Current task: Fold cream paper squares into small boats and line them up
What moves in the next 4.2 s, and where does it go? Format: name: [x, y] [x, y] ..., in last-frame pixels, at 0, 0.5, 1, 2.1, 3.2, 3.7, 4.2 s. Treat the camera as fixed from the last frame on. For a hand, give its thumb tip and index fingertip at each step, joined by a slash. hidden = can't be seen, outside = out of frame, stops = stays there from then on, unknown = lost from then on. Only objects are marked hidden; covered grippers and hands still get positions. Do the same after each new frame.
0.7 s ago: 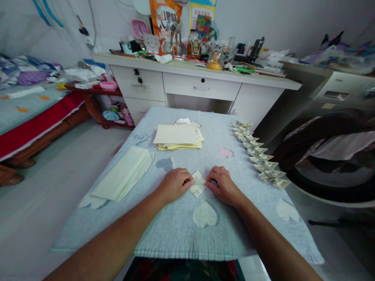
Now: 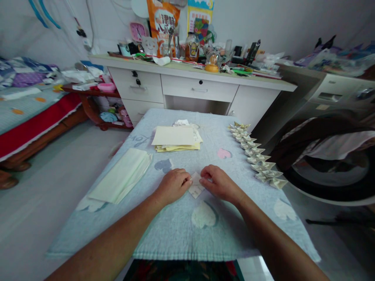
left hand: [191, 181]/[188, 186] [187, 183]/[185, 185] [184, 181]/[184, 184] [189, 178]/[194, 178] stops
right hand: [203, 179]/[203, 178] [196, 179]/[199, 181] [196, 177]/[199, 180] [196, 176]/[199, 179] [197, 181]/[198, 169] [203, 181]/[202, 164] [211, 178]/[210, 158]

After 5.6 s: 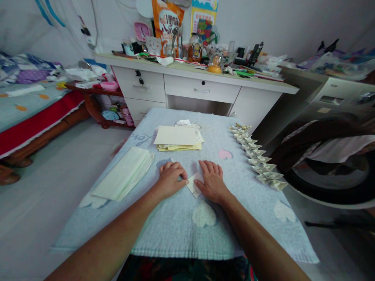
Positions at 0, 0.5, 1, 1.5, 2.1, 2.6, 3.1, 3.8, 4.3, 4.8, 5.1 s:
folded cream paper: [195, 185] [196, 182] [199, 180] [199, 180] [198, 181] [195, 180] [193, 177] [198, 177] [197, 173] [195, 179] [193, 182]
left hand: [187, 182]/[186, 180] [192, 182]/[190, 180] [195, 177]/[193, 182] [195, 178]/[195, 178] [196, 178]/[194, 178] [196, 177]/[194, 177] [193, 171]/[189, 173] [196, 177]/[193, 177] [196, 175]/[194, 172] [186, 181]/[193, 181] [188, 186]/[193, 182]
right hand: [196, 180]/[199, 163] [197, 180]/[199, 172] [199, 176]/[202, 180] [201, 175]/[202, 180] [199, 175]/[201, 182] [194, 181]/[194, 185] [205, 173]/[204, 180] [200, 176]/[202, 177] [201, 177]/[203, 178] [201, 183]/[196, 182] [200, 187]/[195, 184]

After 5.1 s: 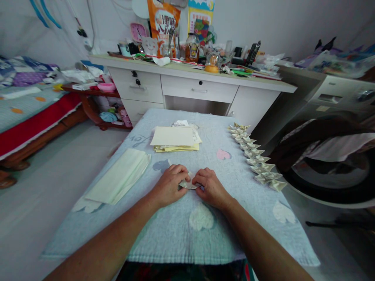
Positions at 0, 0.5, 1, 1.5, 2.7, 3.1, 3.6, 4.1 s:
left hand: [185, 188]/[190, 184] [190, 187]/[190, 189] [189, 182]/[187, 186] [188, 180]/[185, 184] [185, 178]/[182, 183] [184, 179]/[181, 182] [184, 180]/[179, 182] [188, 180]/[193, 177]
right hand: [198, 188]/[193, 186] [202, 185]/[199, 185] [200, 182]/[200, 183] [197, 178]/[199, 181] [193, 178]/[199, 180] stops

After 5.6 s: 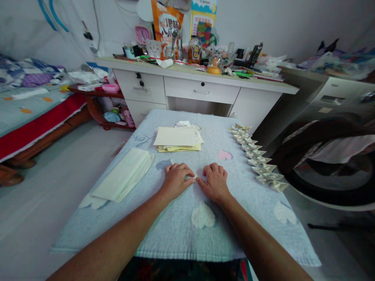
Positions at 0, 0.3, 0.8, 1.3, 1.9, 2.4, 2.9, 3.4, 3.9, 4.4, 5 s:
folded cream paper: [194, 180] [195, 180] [197, 179] [193, 180] [188, 180] [190, 179] [192, 178] [195, 179] [193, 179] [192, 172] [195, 175]
left hand: [194, 180]/[194, 177] [194, 179]/[194, 177] [192, 180]/[194, 177] [190, 178]/[194, 176] [180, 176]/[180, 177] [186, 181]/[183, 174] [183, 182]/[195, 170] [183, 182]/[196, 177] [185, 182]/[195, 175] [192, 179]/[187, 166] [192, 174]/[192, 167]
right hand: [198, 178]/[204, 175] [197, 178]/[204, 175] [204, 179]/[206, 173] [197, 178]/[195, 180] [194, 180]/[195, 179] [193, 181]/[196, 177] [198, 179]/[202, 168] [204, 178]/[206, 164] [198, 184]/[196, 178] [200, 174]/[198, 176] [194, 179]/[196, 180]

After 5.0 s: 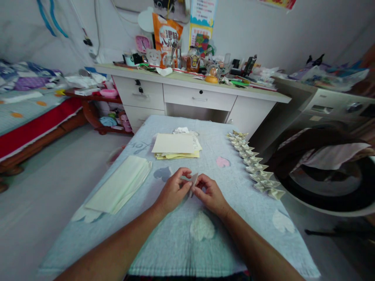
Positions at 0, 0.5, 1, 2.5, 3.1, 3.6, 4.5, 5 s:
left hand: [190, 183]/[191, 175] [195, 192]/[195, 183] [194, 190]/[193, 177] [195, 187]/[194, 186] [195, 189]/[194, 188] [196, 189]/[192, 193] [193, 184]/[193, 187] [195, 187]/[192, 189]

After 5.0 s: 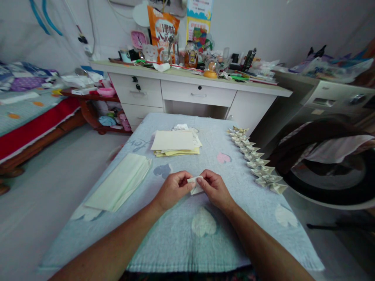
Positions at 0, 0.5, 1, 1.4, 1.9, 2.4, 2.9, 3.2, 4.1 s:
folded cream paper: [196, 184] [195, 184] [197, 183] [194, 176] [195, 177] [194, 177] [194, 175] [194, 176] [195, 180]
left hand: [195, 183]/[193, 185] [198, 187]/[193, 190] [197, 188]/[191, 191] [195, 182]/[191, 186] [196, 185]/[192, 187] [196, 185]/[195, 184] [195, 179]/[194, 182] [192, 177]/[191, 179] [192, 181]/[193, 177]

